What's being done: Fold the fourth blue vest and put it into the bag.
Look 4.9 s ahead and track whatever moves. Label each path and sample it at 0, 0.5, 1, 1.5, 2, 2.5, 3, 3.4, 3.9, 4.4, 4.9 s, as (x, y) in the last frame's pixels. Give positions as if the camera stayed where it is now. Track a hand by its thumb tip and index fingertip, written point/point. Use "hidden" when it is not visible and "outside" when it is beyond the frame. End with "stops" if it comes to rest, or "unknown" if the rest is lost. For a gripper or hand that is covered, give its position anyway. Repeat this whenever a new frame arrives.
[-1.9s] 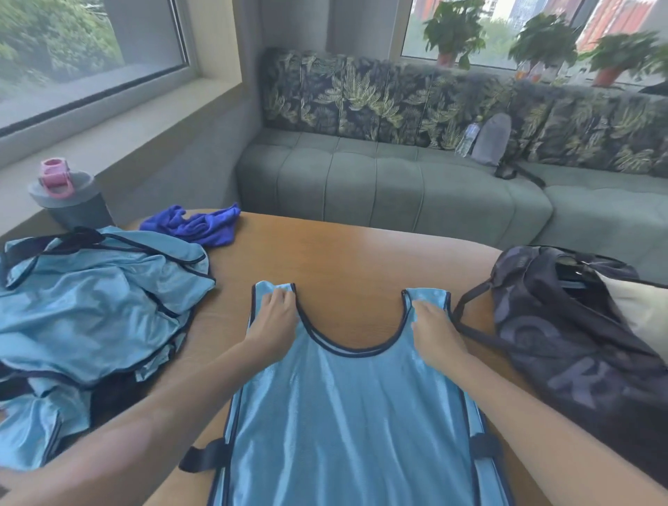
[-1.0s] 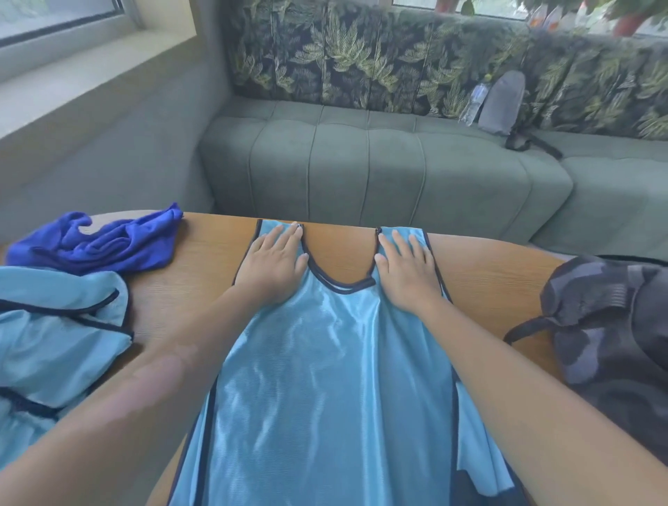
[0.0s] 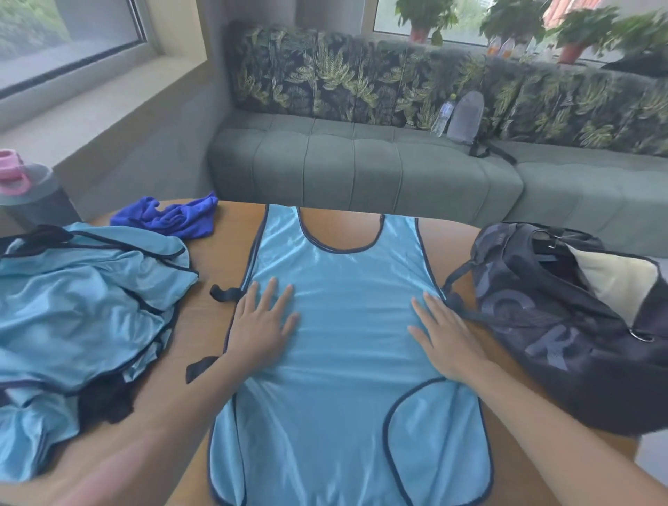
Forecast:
light blue vest with dark trim: (344, 349) (345, 337) (351, 353) (353, 359) (351, 392) (352, 405) (355, 417) (370, 475) (351, 437) (343, 365) (337, 362)
left hand: (295, 312)/(289, 283) (325, 381)/(315, 341) (283, 401)/(282, 359) (220, 435)/(204, 447) (187, 487)/(200, 491) outside (207, 487)/outside (171, 445)/(153, 485) (185, 357)/(185, 381) (226, 274)/(217, 297) (245, 281)/(231, 284)
right hand: (416, 323)/(418, 296) (337, 389)/(353, 350) (480, 446)/(472, 402) (464, 450)/(478, 455) (525, 500)/(534, 479) outside (570, 469)/(555, 451) (594, 449)/(588, 456) (539, 376)/(535, 378) (459, 275)/(462, 284) (422, 288)/(428, 284)

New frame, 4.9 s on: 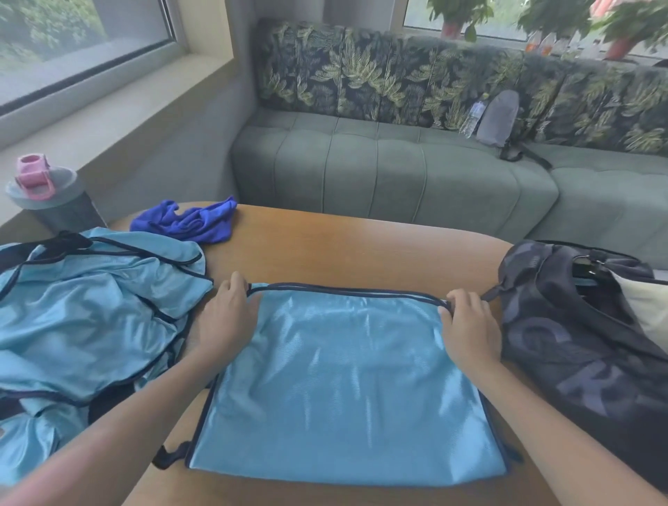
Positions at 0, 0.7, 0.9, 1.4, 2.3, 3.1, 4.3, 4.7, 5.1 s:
light blue vest with dark trim: (350, 381) (349, 379) (344, 345) (367, 180) (344, 374) (347, 352) (334, 429) (333, 450) outside
left hand: (258, 292)/(245, 295) (269, 292)/(264, 284) (253, 259)/(249, 255) (225, 141)/(227, 133) (224, 383)/(240, 369) (289, 451)/(322, 435) outside outside (221, 478)/(217, 484)
right hand: (444, 309)/(450, 304) (428, 301)/(435, 300) (445, 269)/(454, 273) (538, 144)/(517, 140) (432, 470)/(434, 440) (442, 318)/(442, 309) outside/(408, 497) outside outside/(467, 505)

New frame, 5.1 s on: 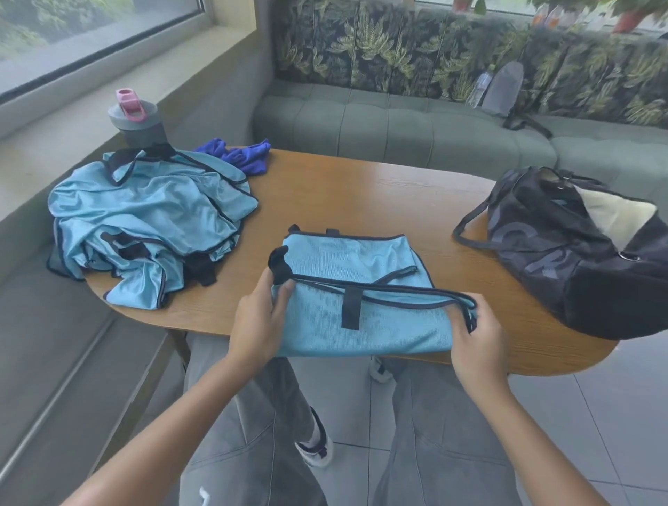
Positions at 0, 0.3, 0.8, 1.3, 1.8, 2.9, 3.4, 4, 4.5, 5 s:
light blue vest with dark trim: (365, 303) (360, 284) (356, 283) (361, 283) (353, 281) (340, 277) (348, 298) (357, 272) stops
left hand: (289, 280)/(284, 290) (286, 245)/(282, 257) (290, 234)/(277, 238) (312, 278)/(296, 253) (316, 258)/(319, 227) (300, 360)/(328, 289) (286, 354)/(341, 321) (324, 239)/(332, 253) (328, 245)/(317, 231) (349, 269)/(348, 247)
right hand: (452, 304)/(448, 301) (432, 253)/(433, 262) (413, 248)/(421, 239) (335, 273)/(330, 252) (379, 274)/(368, 244) (385, 320)/(364, 273) (392, 377)/(372, 307) (398, 272)/(402, 290) (392, 265)/(401, 279) (390, 276)/(392, 262)

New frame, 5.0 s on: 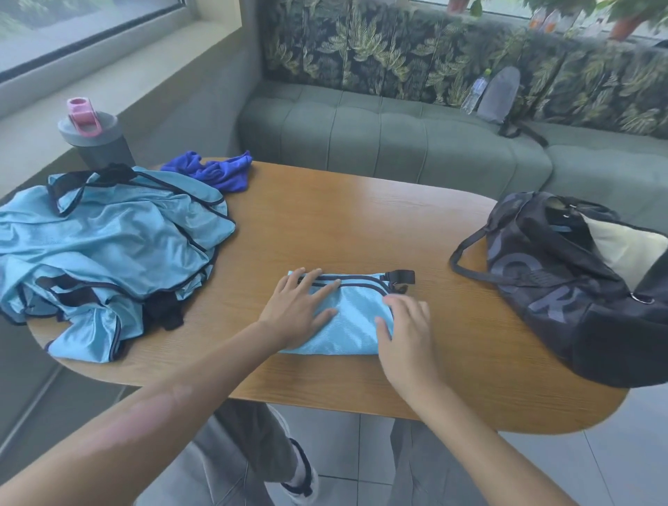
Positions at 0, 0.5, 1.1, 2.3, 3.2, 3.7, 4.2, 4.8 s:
light blue vest with dark trim: (347, 315) (359, 337) (356, 329) (355, 342) (353, 330) (352, 325) (349, 320) (364, 316)
left hand: (335, 307)/(335, 279) (326, 351)/(323, 332) (305, 324)/(353, 318) (322, 352)/(327, 344) (338, 330)/(356, 309) (352, 358)/(355, 294) (353, 362)/(356, 292) (336, 314)/(341, 323)
right hand: (381, 320)/(383, 302) (370, 303)/(367, 282) (377, 361)/(378, 324) (385, 344)/(382, 342) (377, 304)/(380, 288) (372, 309)/(370, 278) (370, 324)/(361, 317) (377, 288)/(374, 283)

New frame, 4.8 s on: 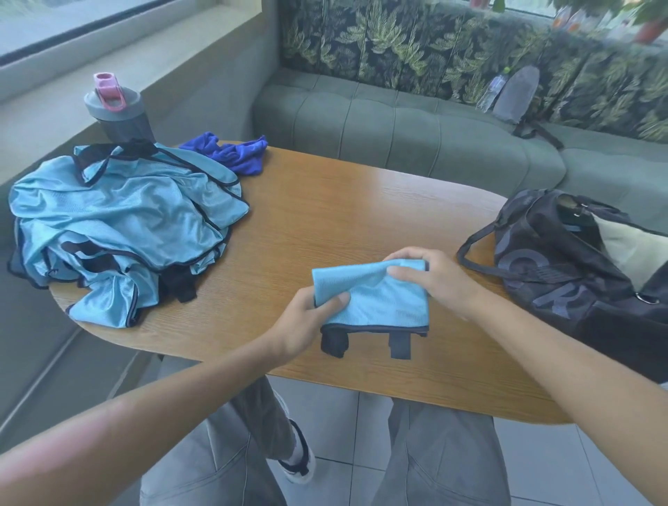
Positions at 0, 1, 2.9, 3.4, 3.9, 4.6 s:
light blue vest with dark trim: (372, 298) (577, 258) hidden hidden hidden hidden
left hand: (345, 295)/(349, 304) (559, 259)/(559, 266) unknown
right hand: (386, 272)/(384, 268) (589, 251)/(570, 255) unknown

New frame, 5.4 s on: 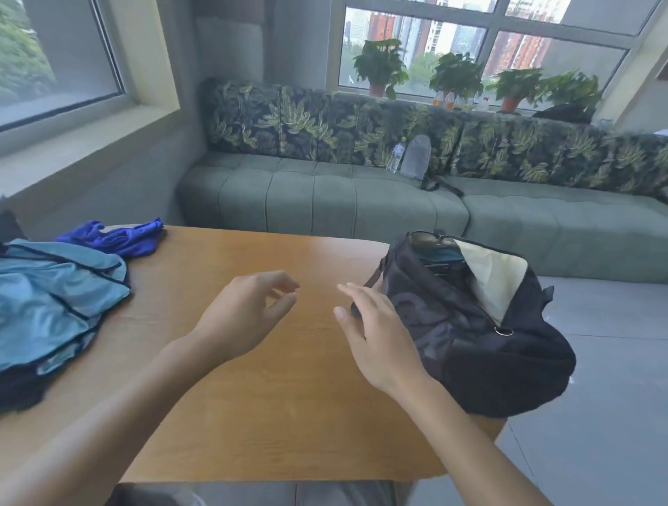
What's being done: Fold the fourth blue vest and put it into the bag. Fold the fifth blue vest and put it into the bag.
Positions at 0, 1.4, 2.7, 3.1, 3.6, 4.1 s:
light blue vest with dark trim: (47, 297) (47, 297) (178, 267) (206, 301) (229, 302) (245, 244)
left hand: (294, 292)/(299, 289) (59, 404)/(61, 385) (41, 406)/(7, 360) (72, 397)/(73, 361) (138, 331)/(129, 333) (83, 138)/(101, 147)
right hand: (341, 306)/(340, 283) (39, 322)/(45, 306) (253, 205)/(258, 210) (253, 312)/(253, 297) (259, 326)/(264, 328) (320, 195)/(313, 200)

